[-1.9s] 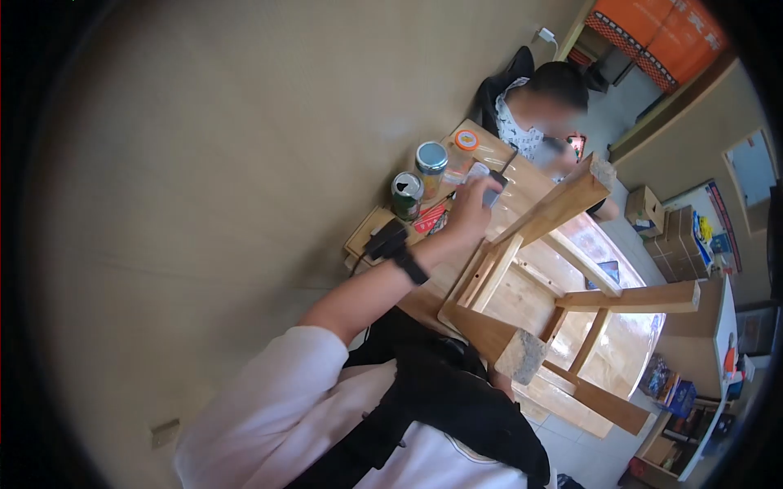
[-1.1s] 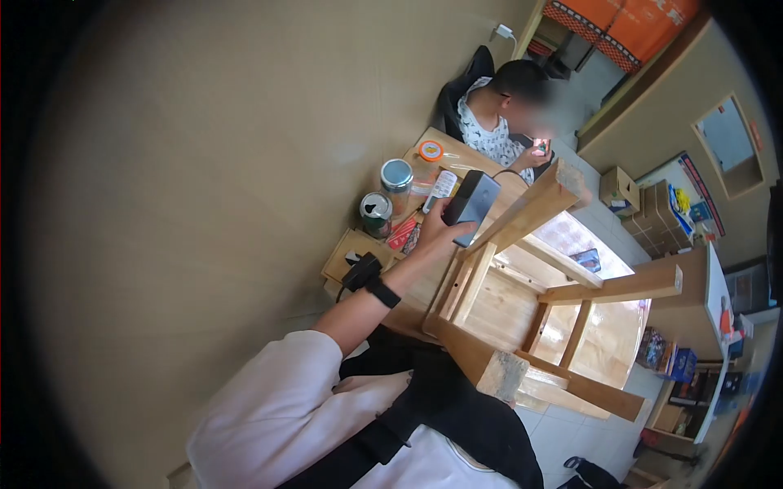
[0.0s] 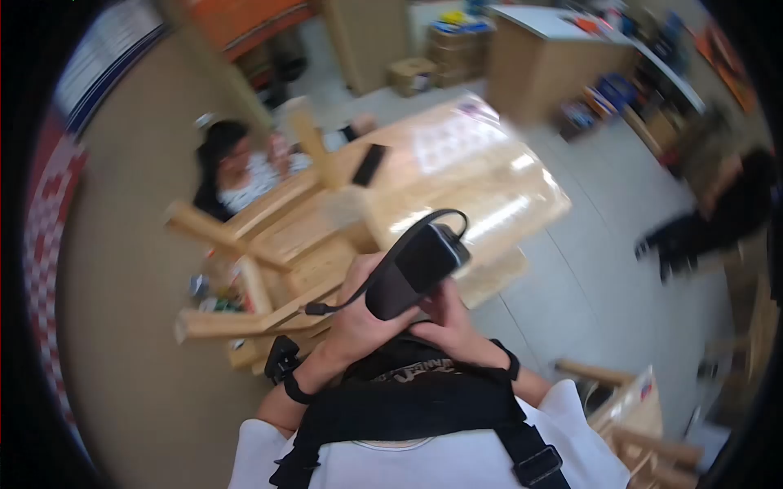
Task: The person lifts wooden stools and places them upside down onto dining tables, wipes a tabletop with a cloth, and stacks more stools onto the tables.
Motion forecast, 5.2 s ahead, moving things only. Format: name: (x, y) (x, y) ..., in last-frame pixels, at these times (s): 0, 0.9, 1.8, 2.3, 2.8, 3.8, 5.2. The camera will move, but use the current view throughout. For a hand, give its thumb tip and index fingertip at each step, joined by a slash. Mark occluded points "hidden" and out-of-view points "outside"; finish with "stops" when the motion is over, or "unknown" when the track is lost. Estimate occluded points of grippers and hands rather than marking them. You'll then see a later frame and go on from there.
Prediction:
black power bank with cable: (416, 269) (630, 401) (629, 429) (636, 427) (641, 421) (644, 415) hidden
wooden stool: (493, 276) (493, 276) (493, 276) (493, 276) (493, 276) (493, 276) (582, 300)
left hand: (415, 319)/(394, 259) (452, 280)/(457, 256) (463, 265)/(458, 245) (465, 253)/(462, 235) (470, 253)/(463, 235) (464, 256)/(456, 239) (488, 249)/(484, 234)
right hand: (407, 326)/(419, 268) (639, 395)/(637, 393) (618, 424)/(624, 427) (643, 410)/(639, 421) (640, 408)/(647, 423) (651, 394)/(656, 406) (591, 312)/(593, 304)

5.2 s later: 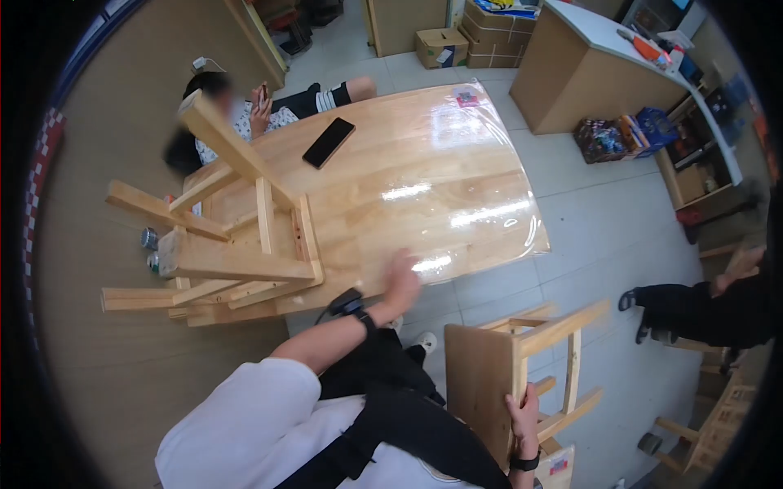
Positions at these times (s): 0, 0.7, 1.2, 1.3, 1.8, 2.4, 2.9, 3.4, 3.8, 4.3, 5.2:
wooden stool: (504, 377) (526, 366) (410, 217) (410, 206) (383, 212) (397, 225) stops
black smartphone: (328, 142) (328, 142) (328, 142) (328, 142) (328, 142) (328, 142) (328, 142) (327, 147) (346, 155) (549, 27) hidden
left hand: (423, 277)/(424, 259) (577, 399)/(627, 298) (330, 299)/(315, 235) (321, 299)/(306, 244) (324, 293)/(300, 270) (542, 251)/(540, 226) (546, 225)/(521, 204) (541, 193)/(510, 198) (538, 191)/(508, 198) (542, 202)/(509, 193) (465, 100)/(454, 106)
right hand: (506, 397)/(516, 386) (453, 426)/(477, 418) (398, 304)/(409, 291) (393, 298)/(401, 282) (428, 299)/(425, 286) (595, 267)/(592, 263) (556, 157)/(552, 155) (366, 127)/(344, 115) (377, 142)/(357, 126) (561, 37)/(560, 29) (536, 13)/(533, 13)

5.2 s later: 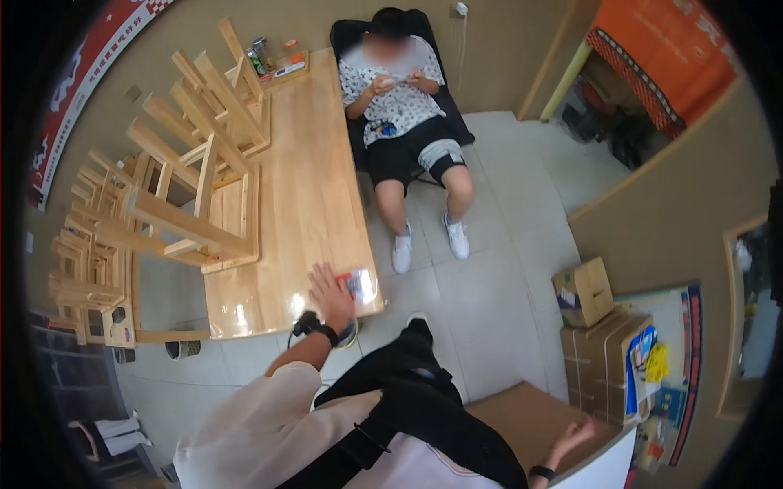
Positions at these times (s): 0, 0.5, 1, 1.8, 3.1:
wooden stool: hidden hidden (359, 208) hidden (391, 225)
left hand: (341, 283)/(325, 266) (340, 279)/(324, 262) (339, 250)/(319, 242) unknown
right hand: (579, 423)/(584, 418) (451, 293)/(449, 289) (391, 239)/(392, 240) (356, 225)/(355, 226) (407, 222)/(406, 228)

